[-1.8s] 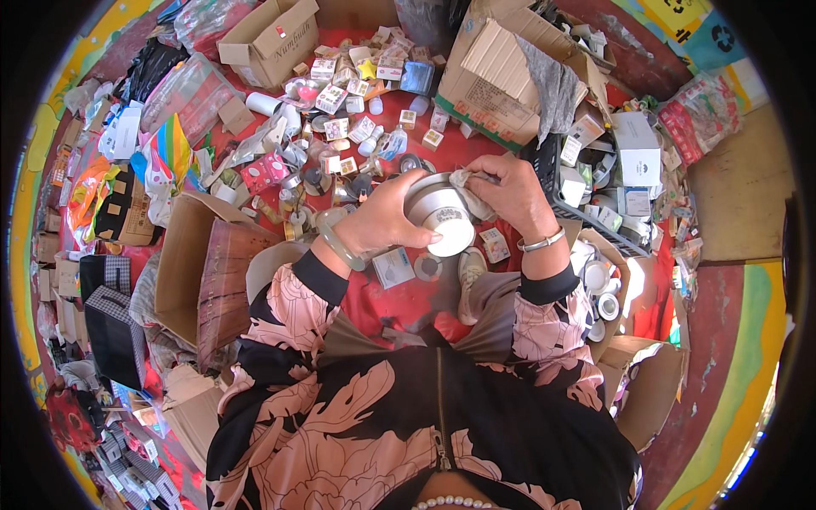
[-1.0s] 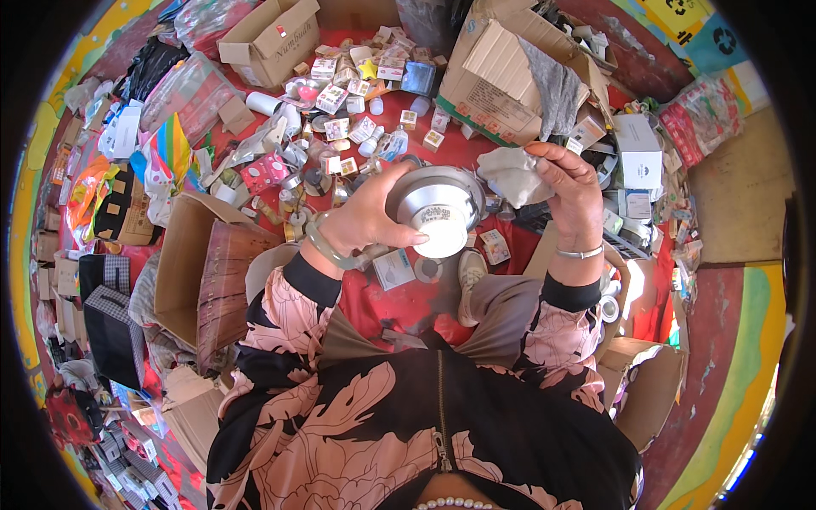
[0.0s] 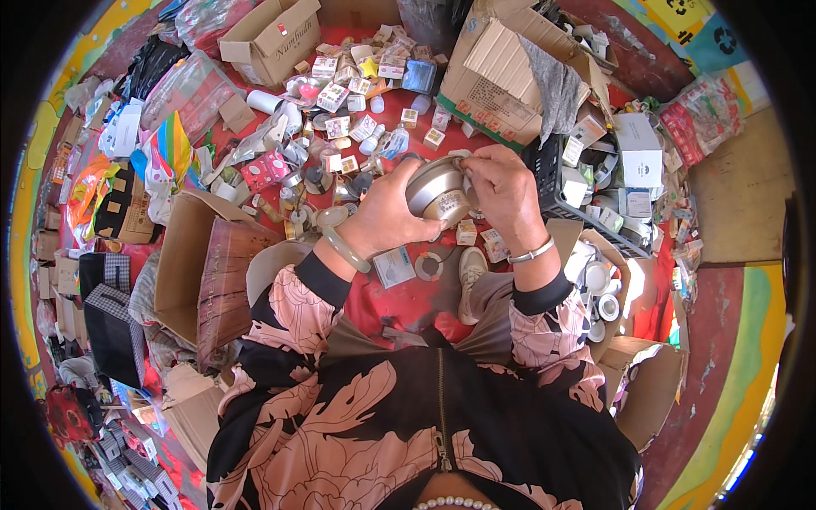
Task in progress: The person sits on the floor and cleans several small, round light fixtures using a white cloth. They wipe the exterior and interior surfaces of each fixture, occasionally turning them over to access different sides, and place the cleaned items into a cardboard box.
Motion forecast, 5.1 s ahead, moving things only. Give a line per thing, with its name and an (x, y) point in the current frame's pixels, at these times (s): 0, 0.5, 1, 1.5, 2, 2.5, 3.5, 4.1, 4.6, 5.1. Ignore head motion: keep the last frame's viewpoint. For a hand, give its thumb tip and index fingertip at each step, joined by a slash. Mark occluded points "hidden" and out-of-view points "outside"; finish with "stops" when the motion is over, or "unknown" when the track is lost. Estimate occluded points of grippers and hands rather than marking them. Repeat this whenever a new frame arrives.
round silver light fixture: (439, 193) (428, 180) (422, 197) (419, 167) (387, 143) (391, 147) (400, 141) (400, 135) (418, 150) (451, 210)
white cloth: (467, 180) (512, 156) (432, 160) (443, 136) (498, 141) (416, 143) (415, 168) (435, 155) (499, 164) (480, 179)
left hand: (443, 224)/(430, 171) (432, 210)/(421, 161) (438, 216)/(420, 176) (416, 163)/(414, 133) (357, 133)/(367, 126) (373, 137)/(388, 127) (376, 140)/(393, 130) (371, 134)/(386, 122) (414, 175)/(402, 125) (444, 243)/(450, 187)
right hand: (477, 176)/(468, 164) (531, 145)/(527, 135) (435, 202)/(425, 197) (466, 164)/(456, 142) (516, 140)/(517, 118) (426, 175)/(416, 153) (403, 199)/(394, 184) (433, 190)/(417, 174) (519, 162)/(521, 150) (491, 188)/(491, 174)

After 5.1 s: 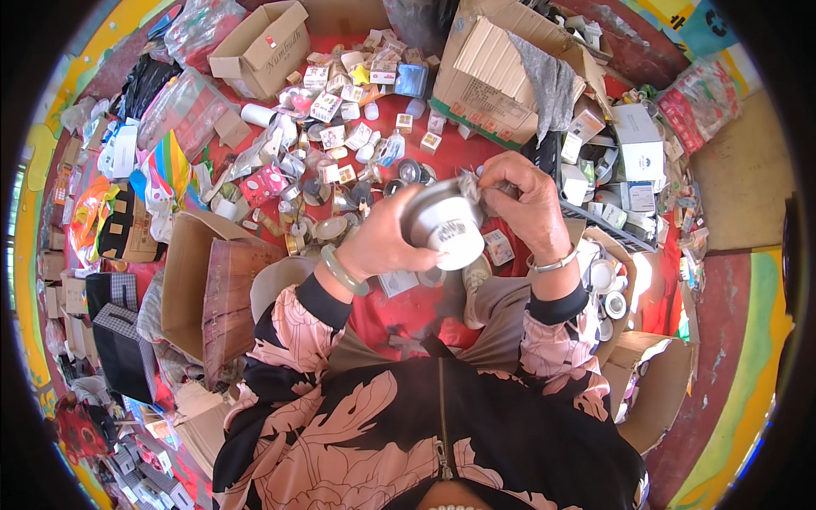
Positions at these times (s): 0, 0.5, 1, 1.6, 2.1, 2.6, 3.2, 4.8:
round silver light fixture: (445, 223) (445, 192) (440, 209) (444, 161) (389, 164) (421, 203) (414, 210) (419, 229)
white cloth: (473, 189) (490, 162) (472, 181) (486, 167) (521, 167) (448, 149) (418, 184) (426, 170)
left hand: (439, 258)/(443, 199) (408, 213)/(418, 164) (441, 242)/(431, 185) (397, 186)/(376, 163) (361, 203)/(367, 140) (399, 246)/(419, 149) (373, 185)/(422, 170) (412, 195)/(432, 190)
right hand: (485, 198)/(484, 184) (492, 176)/(489, 162) (484, 186)/(479, 170) (496, 173)/(497, 153) (532, 172)/(529, 153) (472, 194)/(457, 154) (419, 197)/(416, 182) (424, 195)/(426, 187)

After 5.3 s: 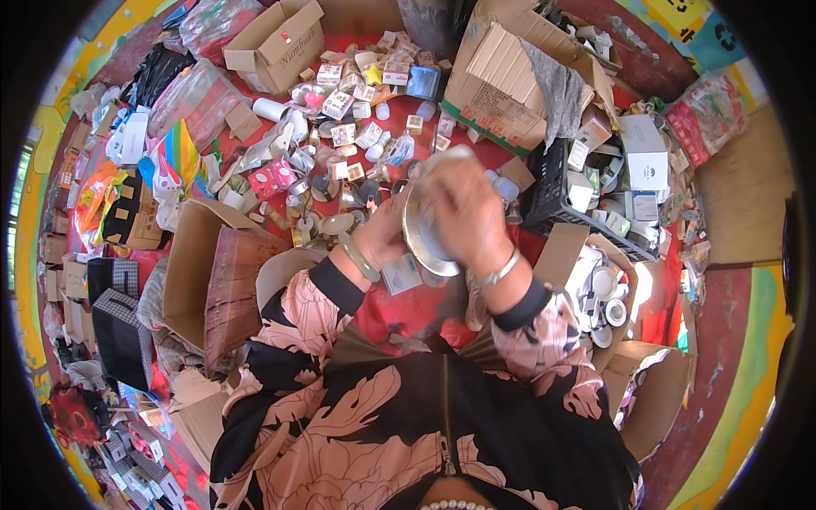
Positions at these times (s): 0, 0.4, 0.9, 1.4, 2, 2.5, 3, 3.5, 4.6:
round silver light fixture: (428, 222) (422, 236) (417, 228) (446, 232) (409, 216) (418, 226) (417, 229) (425, 183) (424, 198)
white cloth: (444, 166) (425, 187) (428, 184) (473, 162) (481, 218) (475, 232) (471, 236) (484, 215) (392, 207)
left hand: (413, 184)/(438, 190) (417, 190)/(441, 193) (408, 184)/(434, 190) (421, 180)/(451, 190) (385, 170)/(417, 171) (403, 161)/(436, 182) (402, 165)/(433, 184) (360, 172)/(415, 144) (379, 155)/(419, 168)
right hand: (437, 185)/(438, 176) (426, 203)/(421, 197) (420, 220)/(416, 213) (477, 154)/(479, 154) (471, 184)/(465, 180) (450, 195)/(454, 189) (445, 197)/(451, 189) (474, 162)/(469, 167) (402, 214)/(395, 195)

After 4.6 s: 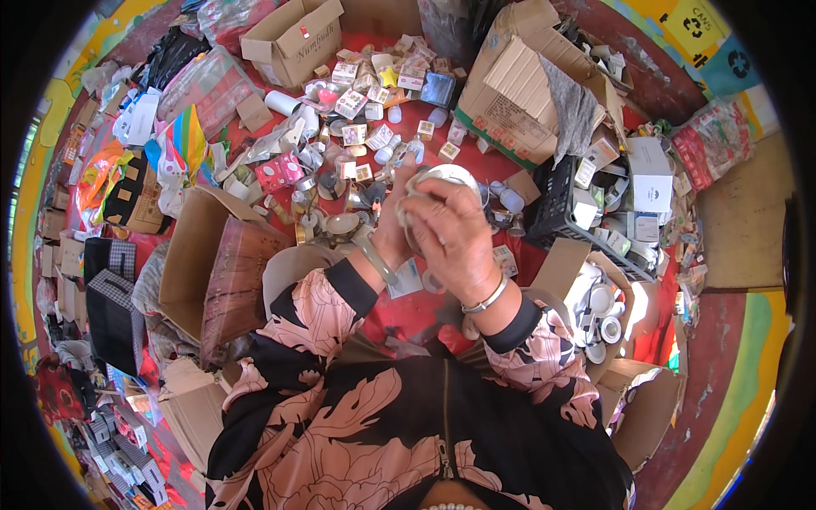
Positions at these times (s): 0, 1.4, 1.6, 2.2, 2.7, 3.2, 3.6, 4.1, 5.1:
round silver light fixture: (440, 204) (425, 203) (430, 221) (424, 199) (396, 180) (390, 183) (410, 194) (406, 198) (415, 203)
white cloth: (411, 210) (439, 225) (436, 223) (449, 231) (427, 318) (476, 265) stops
left hand: (398, 157)/(438, 174) (397, 150)/(447, 165) (419, 160)/(449, 176) (393, 145)/(444, 156) (382, 157)/(421, 150) (362, 163)/(393, 148) (363, 148)/(412, 145) (368, 150)/(420, 147) (370, 152)/(422, 151)
right hand: (420, 218)/(415, 199) (449, 233)/(441, 228) (442, 208)/(441, 200) (460, 221)/(455, 213) (428, 307)/(421, 305) (467, 206)/(460, 204) (459, 200)/(458, 200) (456, 204)/(461, 204) (461, 198)/(468, 209)

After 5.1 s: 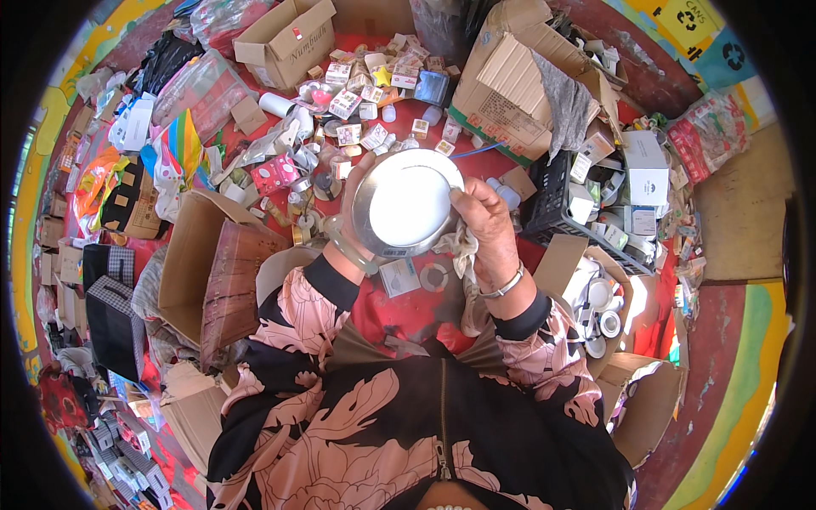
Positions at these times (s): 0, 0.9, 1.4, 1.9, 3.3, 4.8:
round silver light fixture: (408, 203) (392, 199) (388, 196) (393, 188) (404, 192) (432, 194)
white cloth: (465, 261) (461, 261) (468, 267) (427, 187) (436, 178) (400, 209)
left hand: (362, 153)/(413, 150) (348, 165)/(399, 156) (358, 173)/(391, 156) (366, 161)/(393, 148) (376, 149)/(418, 147) (412, 162)/(429, 160)
right hand: (453, 196)/(461, 207) (446, 202)/(452, 206) (450, 202)/(449, 201) (431, 202)/(435, 160) (459, 206)/(438, 180) (422, 226)/(403, 206)

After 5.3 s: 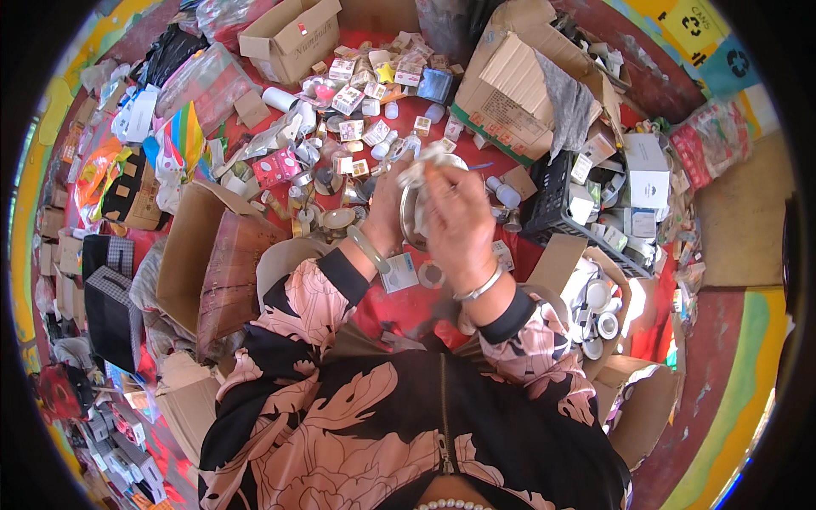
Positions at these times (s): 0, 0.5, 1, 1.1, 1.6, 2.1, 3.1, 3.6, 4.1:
round silver light fixture: (423, 203) (431, 201) (435, 205) (428, 206) (434, 200) (417, 189) (398, 171) (401, 169) (401, 157)
white cloth: (425, 166) (452, 148) (457, 148) (441, 163) (454, 160) (490, 144) (444, 182) (475, 234) (449, 243)
left hand: (407, 157)/(428, 158) (405, 158)/(432, 162) (400, 160)/(435, 165) (393, 158)/(434, 164) (396, 159)/(429, 161) (375, 141)/(429, 141) (356, 128)/(407, 127) (330, 132)/(388, 125) (365, 163)/(368, 107)
right hand: (434, 195)/(426, 167) (453, 170)/(456, 151) (462, 164)/(468, 152) (460, 167)/(463, 157) (453, 165)/(459, 160) (492, 152)/(495, 144) (465, 201)/(459, 185) (485, 220)/(479, 222) (452, 182)/(412, 205)

